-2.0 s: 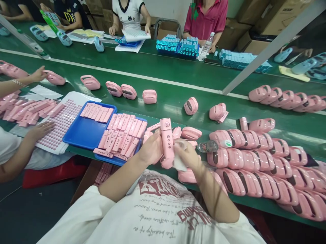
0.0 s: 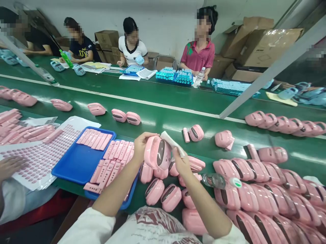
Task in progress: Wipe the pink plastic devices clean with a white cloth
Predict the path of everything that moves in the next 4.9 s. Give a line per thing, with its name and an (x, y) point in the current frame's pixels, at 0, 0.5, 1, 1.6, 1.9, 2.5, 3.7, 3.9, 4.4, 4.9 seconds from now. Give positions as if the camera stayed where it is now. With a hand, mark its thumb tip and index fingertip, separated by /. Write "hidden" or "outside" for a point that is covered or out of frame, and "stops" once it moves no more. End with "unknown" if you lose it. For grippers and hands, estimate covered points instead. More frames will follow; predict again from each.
white cloth: (173, 143) (166, 190) (196, 195) (204, 195) (186, 191) (210, 175) (200, 167) (186, 175) (193, 178) (192, 177)
pink speaker with handle: (157, 154) (155, 183) (167, 221) (177, 192) (173, 183) (176, 190) (173, 193) (169, 188) (173, 187) (171, 173)
left hand: (157, 139)/(156, 135) (167, 164)/(163, 156) (185, 197)/(180, 181) (181, 224)/(165, 172) (178, 199)/(164, 168) (175, 211)/(171, 169) (170, 211)/(167, 171) (159, 194)/(169, 174) (154, 174)/(169, 169) (157, 166)/(171, 163)
right hand: (174, 149)/(168, 141) (166, 209)/(157, 192) (182, 225)/(175, 173) (189, 199)/(189, 168) (180, 234)/(170, 205) (237, 174)/(210, 157) (217, 162)/(193, 156) (202, 199)/(176, 169) (184, 206)/(190, 168) (176, 199)/(176, 183)

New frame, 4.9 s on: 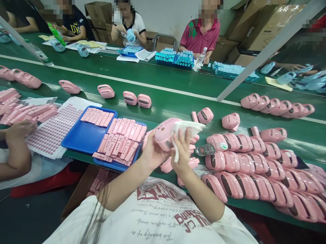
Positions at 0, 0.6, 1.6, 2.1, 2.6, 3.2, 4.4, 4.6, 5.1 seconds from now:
white cloth: (186, 132) (192, 130) (176, 135) (181, 106) (175, 110) (161, 119) (186, 132) (172, 129) (181, 131)
pink speaker with handle: (168, 134) (170, 133) (168, 150) (174, 111) (184, 110) stops
pink toy microphone: hidden hidden hidden hidden (124, 144) (155, 143) (165, 138) (163, 145) (169, 141)
left hand: (157, 129)/(169, 129) (175, 141)/(165, 123) (163, 147)/(166, 140) (120, 151)/(119, 148) (130, 144)/(127, 140) (137, 131)/(159, 133) (163, 129)/(173, 139) (156, 127)/(171, 140) (167, 134)/(173, 142)
right hand: (172, 150)/(172, 136) (188, 138)/(193, 123) (166, 139)/(172, 140) (176, 107)/(179, 109) unknown

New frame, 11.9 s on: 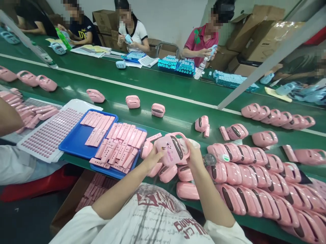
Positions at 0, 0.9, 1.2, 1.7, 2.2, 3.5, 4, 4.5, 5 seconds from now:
white cloth: (194, 144) (185, 111) (158, 123) (158, 154) hidden (187, 148) (173, 159) (181, 133) (178, 121)
pink speaker with handle: (172, 149) (185, 117) stops
pink toy microphone: hidden (113, 143) (145, 147) (150, 156) (162, 157) (161, 153) (162, 153) (175, 139) hidden
pink speaker with handle: (158, 110) (158, 110) (158, 110) (158, 110) (158, 110) (158, 110) (158, 110) (158, 110) (170, 112)
left hand: (168, 151)/(165, 144) (120, 146)/(115, 144) (135, 141)/(148, 139) (134, 140)/(166, 146) (161, 146)/(169, 157) (156, 140)/(169, 149) (160, 140)/(169, 152) (174, 131)/(173, 138) (166, 114)/(168, 112)
right hand: (186, 137)/(182, 142) (184, 107)/(181, 111) (163, 127)/(157, 124) (160, 173)/(149, 164) unknown

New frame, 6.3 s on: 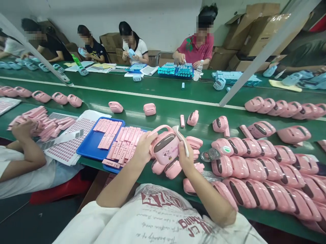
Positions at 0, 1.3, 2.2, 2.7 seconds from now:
white cloth: (182, 139) (135, 145) (172, 136) (203, 140)
pink speaker with handle: (165, 146) (135, 137) (168, 153) (188, 154)
left hand: (158, 133)/(156, 137) (127, 126)/(138, 131) (162, 135)/(170, 138) (187, 165)/(178, 140)
right hand: (176, 146)/(172, 135) (131, 158)/(120, 150) (178, 135)/(171, 138) (197, 137)/(193, 136)

